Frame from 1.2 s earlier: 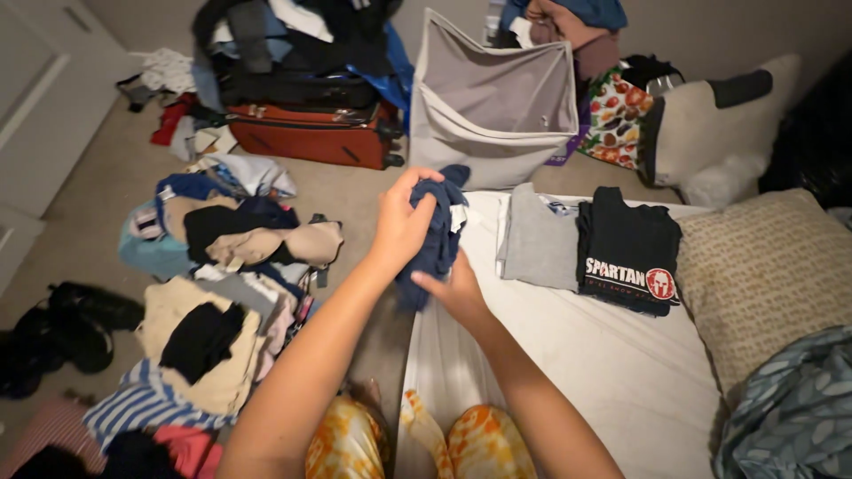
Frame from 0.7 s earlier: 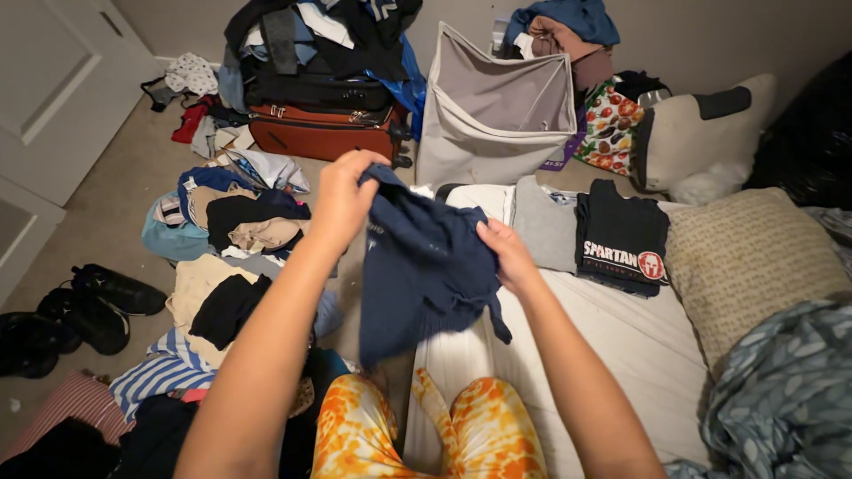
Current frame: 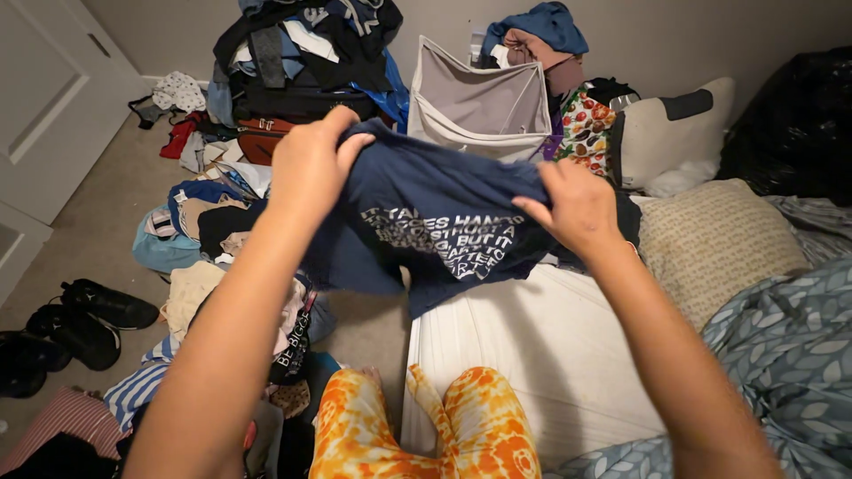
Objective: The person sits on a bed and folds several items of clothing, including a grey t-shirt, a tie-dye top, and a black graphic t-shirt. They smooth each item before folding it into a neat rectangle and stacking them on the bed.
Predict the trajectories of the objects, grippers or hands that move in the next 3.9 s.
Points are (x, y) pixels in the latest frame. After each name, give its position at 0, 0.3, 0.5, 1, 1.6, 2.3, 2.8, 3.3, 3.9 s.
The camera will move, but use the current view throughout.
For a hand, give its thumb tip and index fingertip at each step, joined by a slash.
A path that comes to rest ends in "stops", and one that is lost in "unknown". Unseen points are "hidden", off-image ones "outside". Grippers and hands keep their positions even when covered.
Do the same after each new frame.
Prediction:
navy t-shirt with white text: (433, 220) (462, 227) (465, 228) (471, 223) (476, 147) (520, 163) (578, 188) (751, 262) (538, 332)
left hand: (373, 135)/(356, 122) (394, 191)/(389, 159) (363, 168)/(365, 164) (364, 148)/(364, 136) (341, 58)/(335, 60) (350, 45)/(339, 49) (423, 81)/(409, 91) (529, 290)/(524, 285) (408, 355)/(407, 360)
right hand: (529, 195)/(540, 174) (592, 173)/(581, 147) (622, 173)/(610, 158) (624, 188)/(618, 173) (663, 101)/(667, 97) (772, 136)/(798, 143) outside outside (576, 350)/(577, 336)

